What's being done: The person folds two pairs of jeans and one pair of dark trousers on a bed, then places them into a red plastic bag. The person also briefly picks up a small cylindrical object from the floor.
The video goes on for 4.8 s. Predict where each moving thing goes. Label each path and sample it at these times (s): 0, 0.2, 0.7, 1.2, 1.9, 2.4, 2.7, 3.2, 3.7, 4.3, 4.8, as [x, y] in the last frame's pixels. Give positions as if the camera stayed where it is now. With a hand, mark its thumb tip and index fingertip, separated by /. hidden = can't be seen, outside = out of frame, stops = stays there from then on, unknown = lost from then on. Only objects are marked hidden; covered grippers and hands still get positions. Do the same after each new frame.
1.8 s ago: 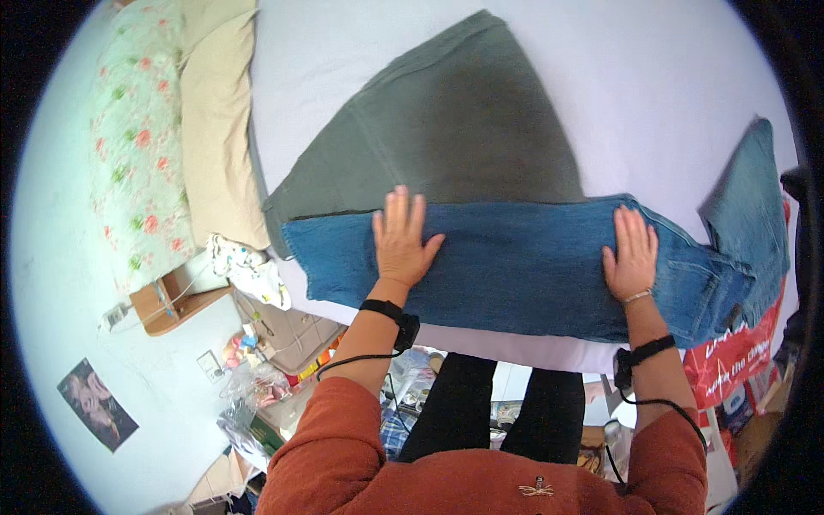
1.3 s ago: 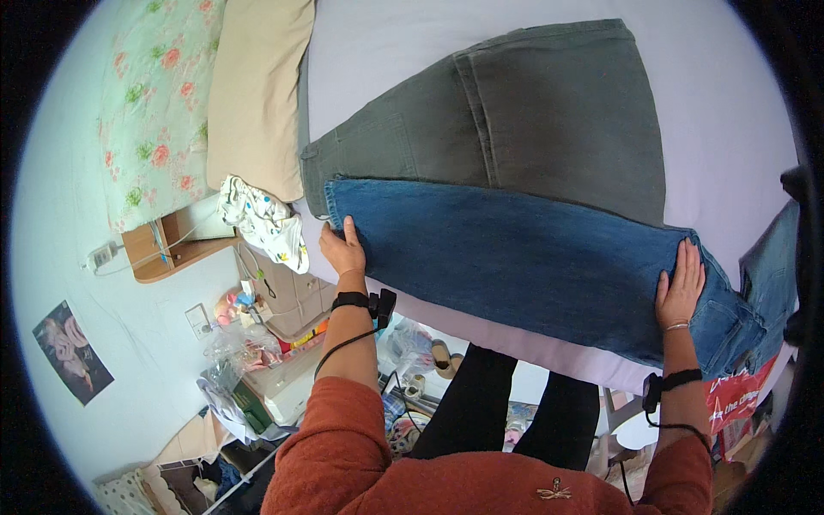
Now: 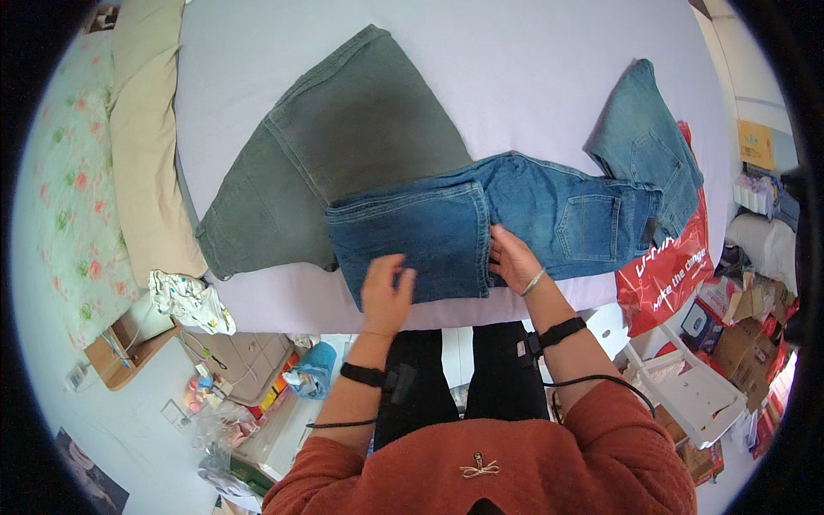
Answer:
dark blue jeans: [496, 225] [499, 226] [506, 223] [503, 225] [418, 239] [423, 240] [430, 242] [474, 238] [642, 187] [650, 158] [653, 154]
left hand: [411, 272]/[403, 257] [376, 259]/[367, 239] [358, 223]/[335, 195] [460, 239]/[449, 202] [329, 260]/[349, 253] [365, 261]/[335, 251] [374, 270]/[367, 256] [423, 278]/[413, 259] [574, 171]/[564, 144] [615, 170]/[619, 137] [615, 173]/[616, 139]
right hand: [497, 224]/[477, 227] [471, 251]/[472, 233] [499, 266]/[506, 261] [628, 251]/[612, 237] [478, 281]/[482, 261] [487, 240]/[501, 232] [500, 243]/[503, 232] [530, 250]/[540, 235] [676, 241]/[677, 226] [660, 183]/[683, 180] [650, 180]/[675, 177]

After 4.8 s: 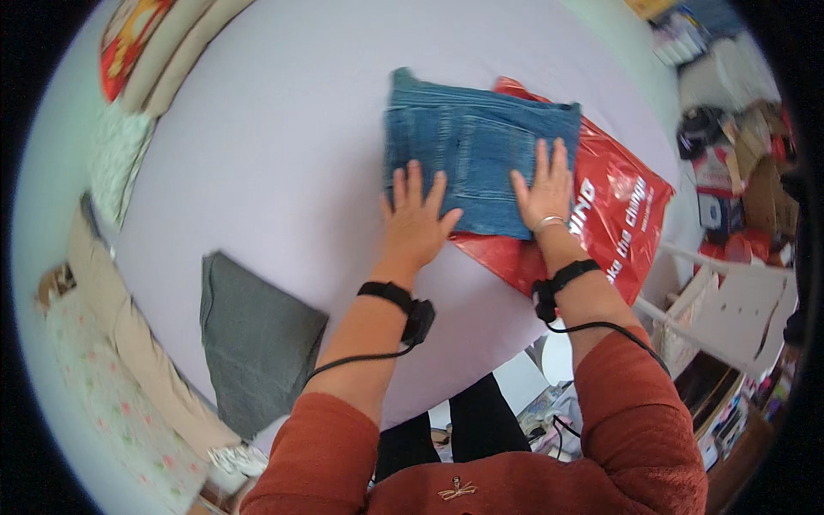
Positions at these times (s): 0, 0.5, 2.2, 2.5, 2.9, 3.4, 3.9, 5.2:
dark blue jeans: [479, 165] [479, 165] [479, 165] [479, 165] [479, 165] [479, 165] hidden [573, 122]
dark gray trousers: [257, 341] [257, 341] [261, 322] [275, 346] [336, 336] [326, 350] [480, 229] [482, 153]
left hand: [456, 212]/[438, 176] [327, 368]/[323, 360] [257, 357]/[255, 355] [248, 381]/[252, 365] [305, 366]/[306, 359] [306, 382]/[300, 366] [349, 242]/[343, 204] [477, 175]/[434, 122]
right hand: [516, 173]/[544, 141] [426, 241]/[429, 222] [284, 278]/[308, 268] [318, 321]/[328, 288] [420, 330]/[425, 307] [375, 345]/[376, 320] [600, 268]/[590, 224] [544, 172]/[536, 170]

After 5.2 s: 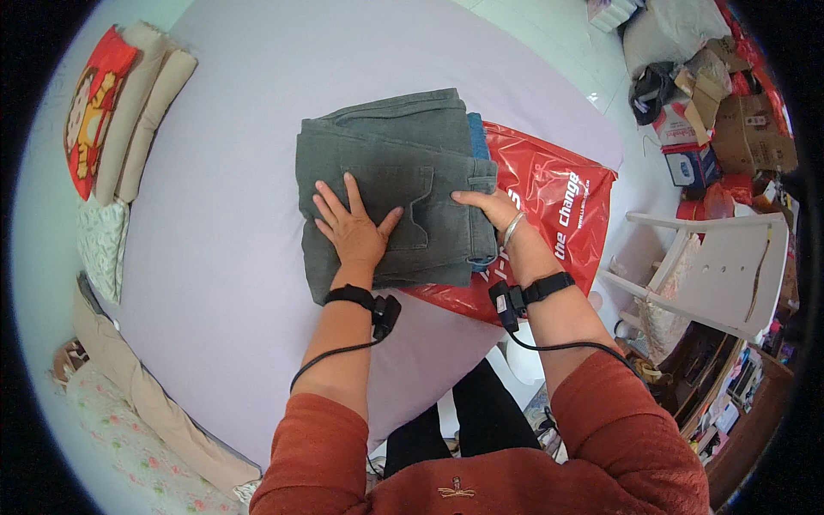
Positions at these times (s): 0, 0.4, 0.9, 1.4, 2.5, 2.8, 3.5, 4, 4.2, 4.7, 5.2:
dark blue jeans: [478, 136] [485, 240] [460, 347] hidden hidden [474, 389] hidden hidden hidden [368, 302] [368, 302]
dark gray trousers: [393, 193] [377, 253] [382, 296] [376, 295] [387, 374] [395, 363] [410, 369] stops
red Li-Ning plastic bag: [541, 206] [541, 206] [541, 206] [541, 206] [541, 206] [541, 206] [490, 204] [466, 204] [389, 240] [245, 237] [262, 208]
left hand: [398, 211]/[346, 174] [294, 313]/[301, 304] [321, 335]/[332, 322] [314, 316]/[335, 308] [375, 399]/[370, 384] [366, 392]/[369, 379] [331, 299]/[317, 285] [322, 280]/[322, 270] [292, 301]/[305, 284] [306, 354]/[309, 342] [265, 309]/[255, 284]
right hand: [456, 195]/[456, 191] [411, 309]/[413, 289] [422, 410]/[424, 401] [424, 277]/[443, 254] [414, 377]/[432, 337] [483, 316]/[505, 290] [513, 279]/[510, 287] [472, 307]/[466, 289] [438, 355]/[410, 337] [414, 185]/[421, 187] [386, 272]/[393, 239]

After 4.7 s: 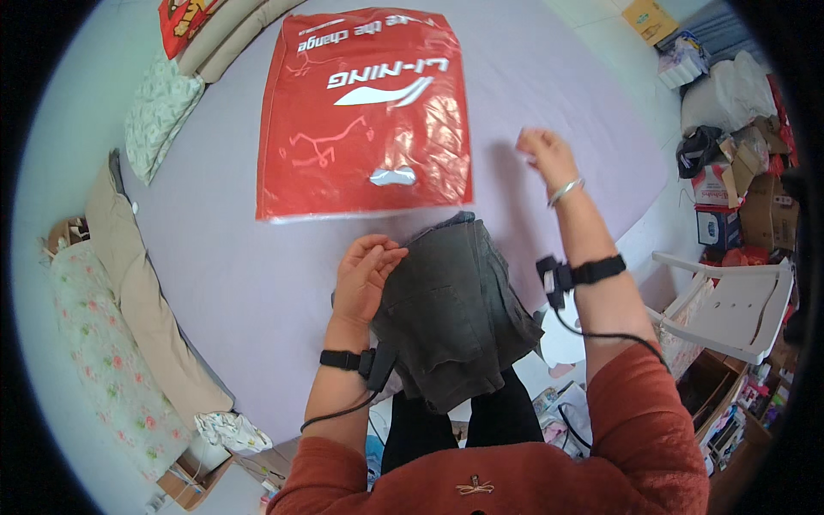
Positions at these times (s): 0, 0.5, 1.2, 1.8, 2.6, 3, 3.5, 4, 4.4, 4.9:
dark blue jeans: [444, 223] [444, 223] [444, 223] [444, 223] [453, 222] [454, 220] [438, 243] [476, 204] [471, 205] [521, 296]
light blue jeans: hidden hidden hidden hidden hidden hidden [482, 219] [485, 245] [487, 268] [488, 297]
dark gray trousers: [451, 315] [451, 315] [451, 315] [451, 315] [439, 314] [441, 313] [431, 300] [458, 288] [468, 292] [586, 307]
red Li-Ning plastic bag: [367, 113] [357, 121] [367, 141] [371, 131] [367, 152] stops
left hand: [377, 247]/[383, 238] [322, 215]/[323, 187] [351, 240]/[347, 237] [339, 220]/[333, 221] [356, 300]/[329, 300] [410, 322]/[404, 310] [447, 340]/[423, 311] [450, 298]/[423, 276] [444, 292]/[428, 273] [527, 424]/[528, 361]
right hand: [522, 129]/[520, 138] [462, 208]/[474, 183] [461, 195]/[466, 171] [478, 165]/[489, 153] [484, 280]/[487, 261] [472, 294]/[474, 265] [451, 340]/[492, 270] [470, 281]/[488, 250] [488, 280]/[490, 255] [561, 293]/[542, 268]

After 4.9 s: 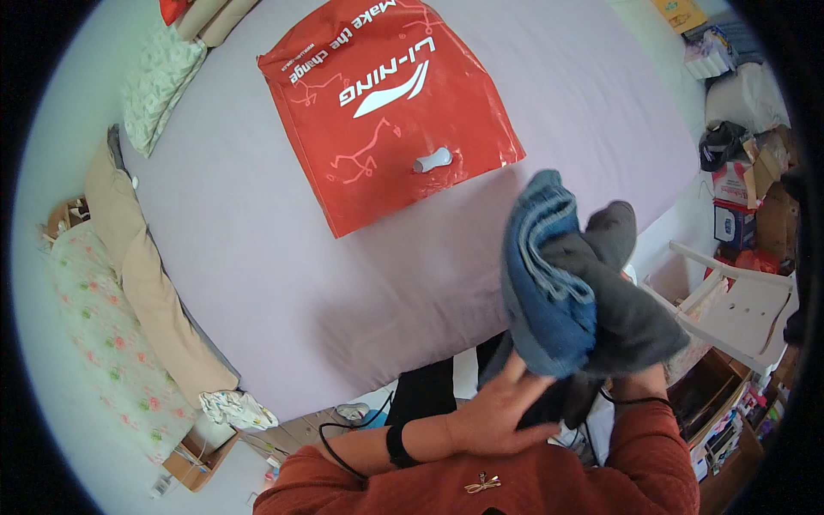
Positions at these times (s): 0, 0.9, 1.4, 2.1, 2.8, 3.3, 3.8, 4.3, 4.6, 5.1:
dark blue jeans: [554, 283] [511, 363] [490, 359] [402, 404] [366, 439] [371, 436] hidden hidden hidden hidden
light blue jeans: [521, 283] [473, 350] [457, 347] hidden hidden hidden hidden hidden hidden hidden
dark gray trousers: [615, 299] [588, 356] [583, 364] [528, 425] [504, 496] [519, 488] [538, 488] [531, 479] [538, 483] [593, 460]
red Li-Ning plastic bag: [389, 113] [390, 110] [400, 113] [309, 461] [377, 376] [259, 495] outside outside outside outside
left hand: [558, 427]/[565, 360] [396, 207]/[394, 185] [388, 210]/[386, 210] [352, 469]/[348, 462] [207, 414]/[229, 410] [241, 510]/[246, 507] outside outside [620, 514]/[604, 513] outside
right hand: [595, 283]/[575, 253] [571, 377]/[534, 348] [582, 387]/[543, 352] [565, 416]/[522, 346] [554, 463]/[504, 388] [574, 451]/[521, 380] [565, 444]/[522, 371] [530, 438]/[502, 374] [503, 430]/[477, 374] [579, 323]/[554, 281]

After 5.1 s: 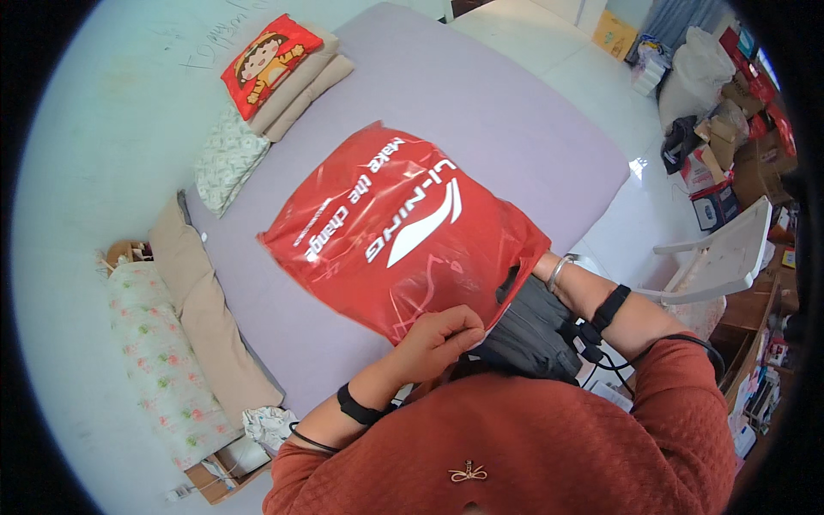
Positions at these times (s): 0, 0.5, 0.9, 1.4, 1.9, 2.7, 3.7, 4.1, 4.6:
dark blue jeans: hidden hidden hidden hidden hidden [423, 248] [448, 270] [455, 282] hidden
dark gray trousers: [530, 332] [534, 337] [482, 301] [488, 306] [485, 322] [400, 225] hidden hidden hidden
red Li-Ning plastic bag: [406, 232] [474, 244] [430, 226] [436, 233] [433, 239] [419, 232] [421, 268] [426, 270] [434, 289]
left hand: [483, 336]/[482, 336] [502, 326]/[502, 327] [456, 301]/[454, 302] [451, 322]/[432, 307] [428, 329]/[418, 320] [348, 287]/[359, 286] [305, 295]/[301, 296] [409, 320]/[426, 267] [411, 297]/[418, 284]
right hand: [485, 245]/[474, 235] [501, 239]/[496, 222] [479, 258]/[483, 238] [523, 247]/[533, 227] [529, 264]/[527, 260] [511, 218]/[516, 230] [547, 220]/[547, 234] [541, 233]/[544, 246] [520, 270]/[521, 284]

